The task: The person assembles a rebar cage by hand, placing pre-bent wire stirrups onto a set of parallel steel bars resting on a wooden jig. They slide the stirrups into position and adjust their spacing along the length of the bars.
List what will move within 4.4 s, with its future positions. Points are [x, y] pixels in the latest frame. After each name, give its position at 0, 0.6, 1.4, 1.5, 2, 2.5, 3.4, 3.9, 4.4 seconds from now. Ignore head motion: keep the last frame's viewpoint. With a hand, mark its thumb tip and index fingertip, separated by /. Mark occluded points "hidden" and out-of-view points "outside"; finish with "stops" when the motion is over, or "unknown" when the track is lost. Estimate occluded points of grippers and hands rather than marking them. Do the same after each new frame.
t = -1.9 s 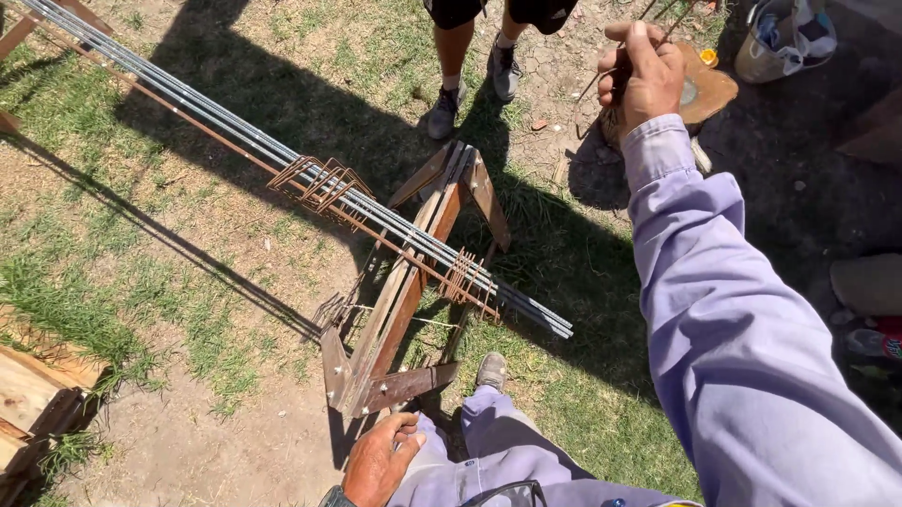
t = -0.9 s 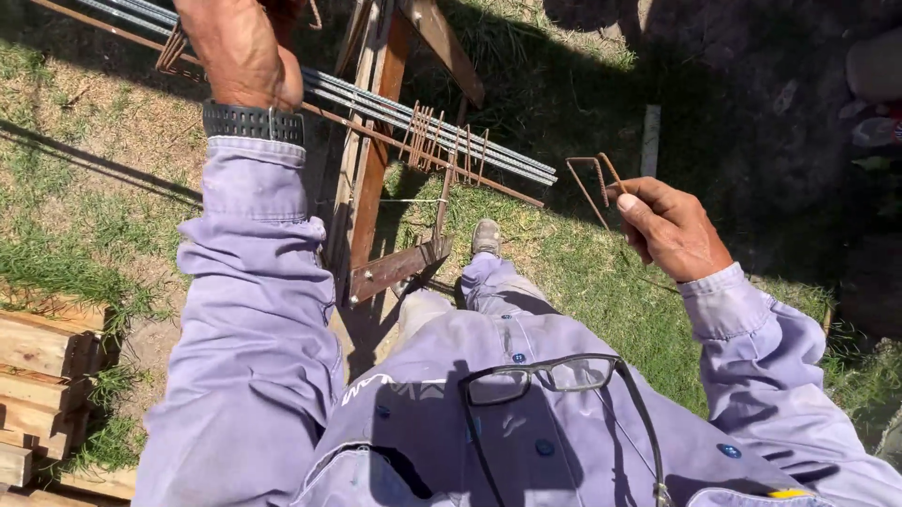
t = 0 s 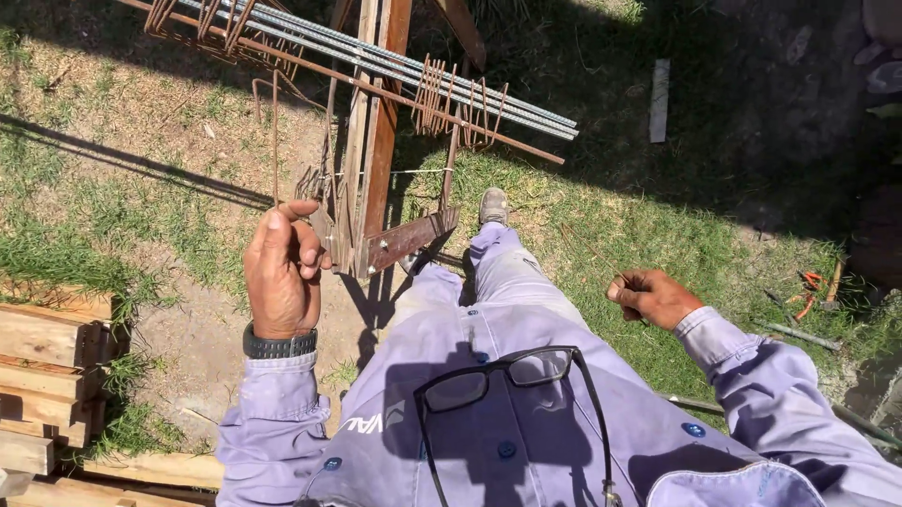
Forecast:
rusty wire stirrup: [620, 286] [630, 202] [548, 119] [536, 120] [528, 121] stops
rusty wire stirrup: [271, 141] [256, 181] [289, 215] [289, 216] [369, 219] [518, 218] [634, 132] [598, 103] [564, 99]
left hand: [278, 212]/[311, 203] [269, 233]/[305, 225] [310, 260]/[339, 252] [313, 262]/[341, 255] [378, 250]/[405, 262] [491, 235]/[499, 244] [562, 203]/[554, 205] [454, 197]/[452, 203] [437, 138]/[427, 130]
right hand: [611, 294]/[613, 301] [656, 222]/[655, 232] [553, 156]/[564, 151] [537, 152]/[544, 148] [475, 228]/[482, 181] [537, 235]/[550, 216] [623, 177]/[623, 173] [570, 139]/[575, 135] [558, 131]/[569, 128]

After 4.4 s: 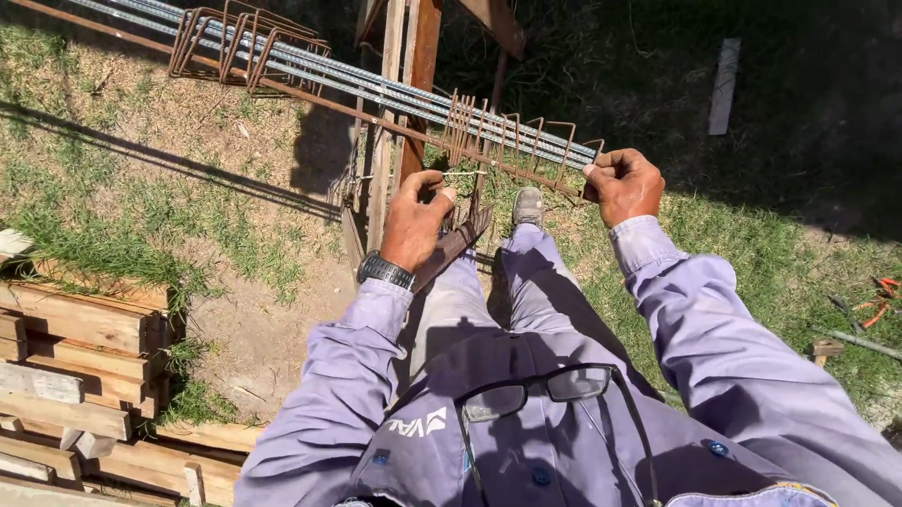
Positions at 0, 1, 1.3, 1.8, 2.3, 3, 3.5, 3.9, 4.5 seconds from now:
rusty wire stirrup: [562, 152] [548, 149] [507, 133] hidden hidden hidden hidden hidden hidden
rusty wire stirrup: [589, 166] [568, 177] stops
bunch of rusty wire stirrups: [468, 130] [466, 125] [467, 128] [478, 126] [478, 134] [479, 127] [466, 122] [435, 120] [480, 137]
bundle of long steel bars: [338, 82] [338, 82] [338, 82] [338, 82] [338, 82] [347, 84] [358, 86] [341, 88] [350, 96]
left hand: [451, 192]/[441, 179] [460, 134]/[451, 130] [469, 139]/[461, 135] [488, 149]/[473, 147] [489, 153]/[473, 148] [486, 148]/[470, 140] [468, 148]/[450, 139] [430, 148]/[411, 136] [476, 171]/[459, 157]
right hand: [587, 168]/[599, 164] [534, 167]/[546, 160] [504, 158]/[512, 150] [489, 164]/[495, 143] [629, 180]/[637, 177] [610, 149]/[611, 159] [619, 155]/[623, 168] [629, 164]/[630, 180] [618, 169]/[618, 183]

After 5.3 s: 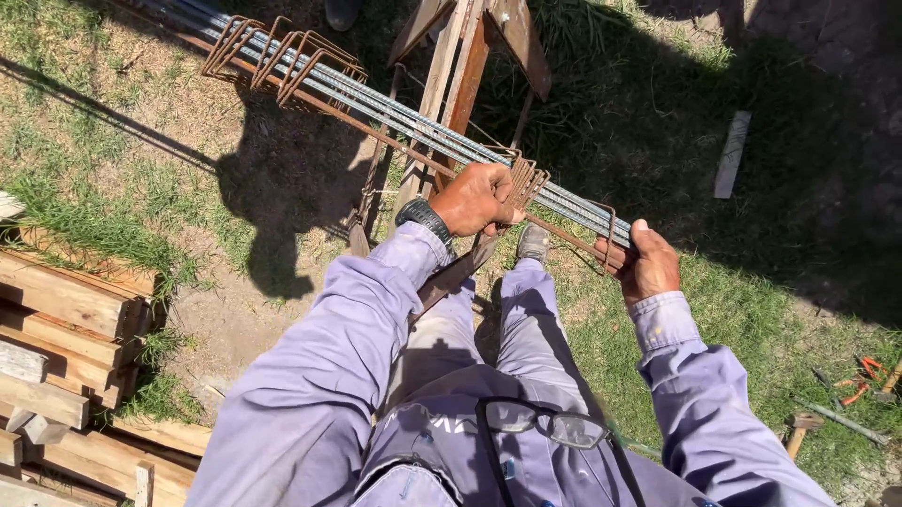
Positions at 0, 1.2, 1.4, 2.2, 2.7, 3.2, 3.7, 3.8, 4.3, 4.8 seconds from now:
bunch of rusty wire stirrups: [521, 187] [310, 112] [325, 113] [352, 111] [363, 111] [364, 115] [358, 115] [358, 115] [360, 115] [366, 109]
bundle of long steel bars: [395, 120] [398, 122] [410, 126] [413, 129] [420, 131] [421, 132] [429, 134] [432, 135] [443, 138] [329, 72]
left hand: [519, 217]/[506, 202] [320, 138]/[258, 127] [330, 135]/[283, 124] [363, 132]/[325, 123] [371, 135]/[343, 122] [367, 137]/[341, 125] [365, 134]/[334, 120] [365, 133]/[334, 120] [367, 136]/[334, 124] [379, 130]/[356, 119]
right hand: [639, 219]/[636, 232] [655, 236]/[647, 244] [643, 227]/[639, 237] [627, 220]/[620, 227] [626, 221]/[625, 232] [637, 224]/[623, 234] [674, 265]/[653, 277] [670, 267]/[648, 280] [658, 318]/[653, 327] [620, 325]/[627, 322]

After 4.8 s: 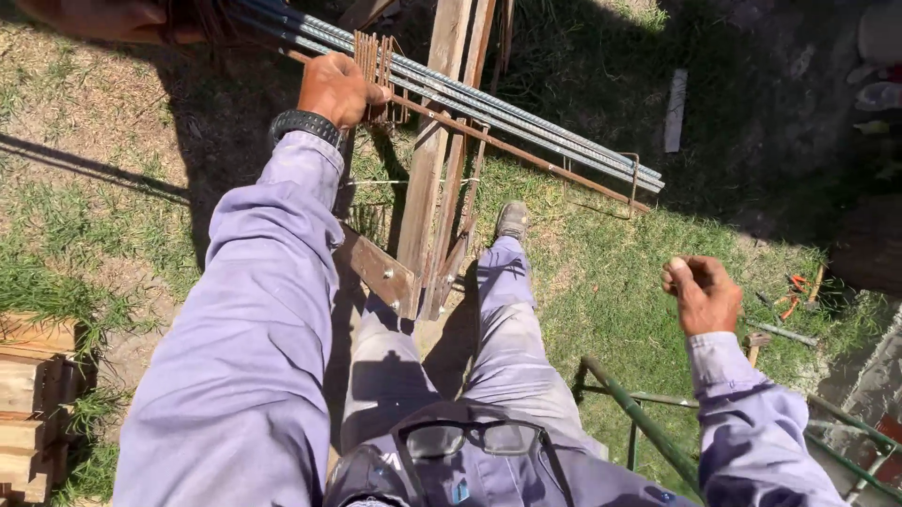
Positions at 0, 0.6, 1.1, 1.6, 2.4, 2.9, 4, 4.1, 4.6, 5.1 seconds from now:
rusty wire stirrup: hidden hidden hidden hidden [311, 29] [315, 40] [410, 92] stops
rusty wire stirrup: [633, 183] [584, 153] [561, 135] [565, 164] stops
bunch of rusty wire stirrups: [374, 73] [369, 74] [349, 60] [320, 50] [310, 41] [273, 14] [215, 3] [216, 9] outside outside
rusty wire stirrup: hidden hidden hidden hidden hidden hidden hidden [222, 11] [273, 54] [287, 38]
left hand: [389, 97]/[362, 86] [384, 89]/[350, 80] [356, 82]/[334, 73] [327, 78]/[296, 64] [312, 77]/[294, 60] [277, 51]/[258, 35] [224, 44]/[204, 27] [219, 48]/[200, 30] [145, 20]/outside [114, 5]/outside
right hand: [672, 267]/[675, 264] [591, 165]/[592, 166] [587, 170]/[587, 189] [581, 191]/[576, 198] [280, 67]/[315, 66] [307, 76]/[319, 67] [197, 40]/[219, 35] [205, 55]/[224, 51] [260, 82]/[274, 81] [170, 31]/[186, 30]

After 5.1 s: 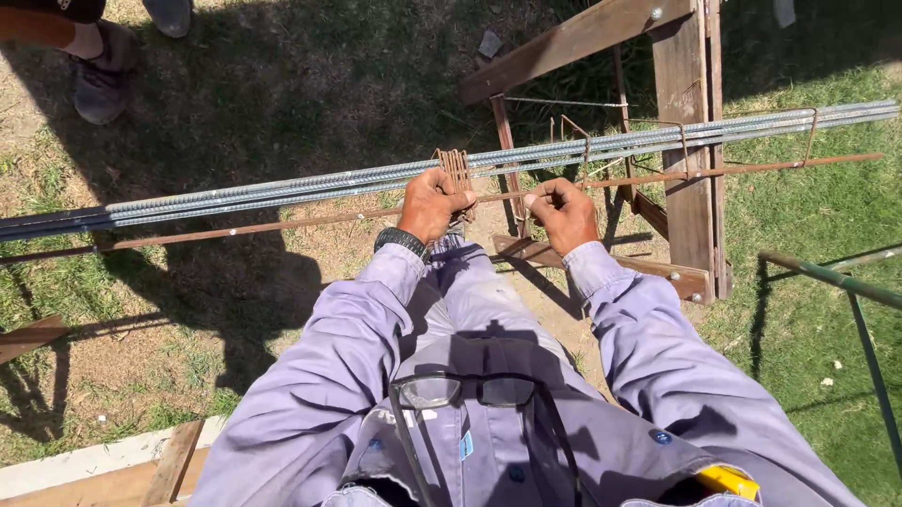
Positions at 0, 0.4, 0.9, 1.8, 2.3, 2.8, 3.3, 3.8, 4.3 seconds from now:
bunch of rusty wire stirrups: [454, 176] [448, 169] [399, 171] [383, 176] [375, 187] [363, 185] [312, 186] [273, 183] [236, 188]
rusty wire stirrup: hidden [465, 168] [469, 177] [463, 172] [469, 167] [505, 150] stops
rusty wire stirrup: hidden hidden hidden hidden hidden [397, 167] [401, 174] [419, 150] [372, 174]
left hand: [470, 197]/[454, 192] [459, 191]/[444, 190] [423, 187]/[406, 189] [411, 191]/[391, 197] [394, 198]/[371, 205] [384, 198]/[362, 202] [341, 199]/[321, 203] [299, 204]/[284, 206] [267, 206]/[257, 205]
right hand: [531, 199]/[536, 192] [467, 207]/[472, 197] [471, 202]/[474, 196] [477, 187]/[477, 189] [481, 200]/[483, 196] [387, 222]/[391, 206] [362, 216]/[364, 201] [336, 219]/[341, 207] [251, 233]/[259, 219]

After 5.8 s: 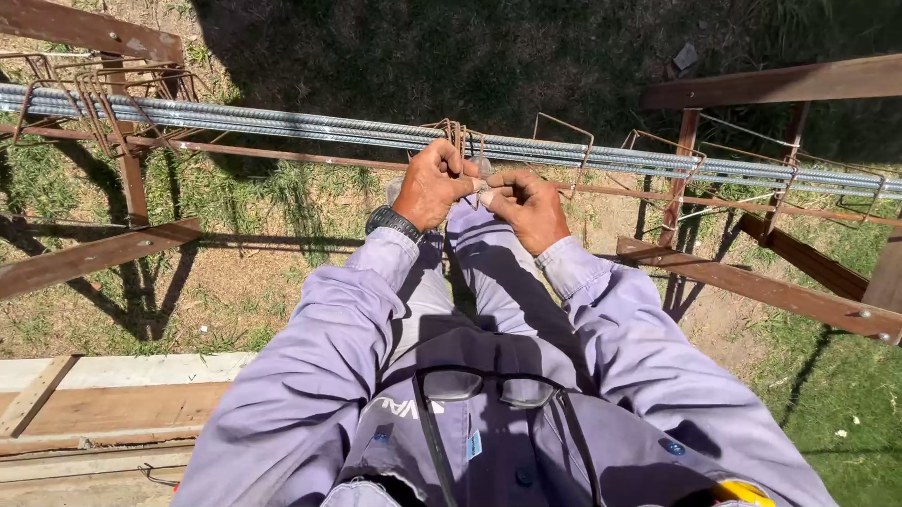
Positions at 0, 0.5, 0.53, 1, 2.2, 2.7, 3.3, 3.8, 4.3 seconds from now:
bunch of rusty wire stirrups: [455, 145] [406, 133] [402, 132] [363, 147] [238, 119] [244, 110] [217, 128] [188, 110] [149, 98]
rusty wire stirrup: [479, 155] [460, 155] [459, 156] [440, 129] [340, 134] [328, 121] stops
left hand: [477, 183]/[460, 170] [406, 159]/[397, 150] [405, 159]/[395, 150] [370, 165]/[363, 150] [261, 149]/[264, 139] [260, 151]/[258, 142] [115, 125]/[117, 110] [16, 133]/outside [55, 126]/[46, 120]
right hand: [488, 196]/[495, 184] [453, 182]/[456, 173] [453, 182]/[457, 173] [424, 176]/[437, 169] [340, 172]/[337, 163] [244, 170]/[257, 150] [205, 153]/[217, 143] [197, 148]/[204, 144] [151, 139]/[158, 129]

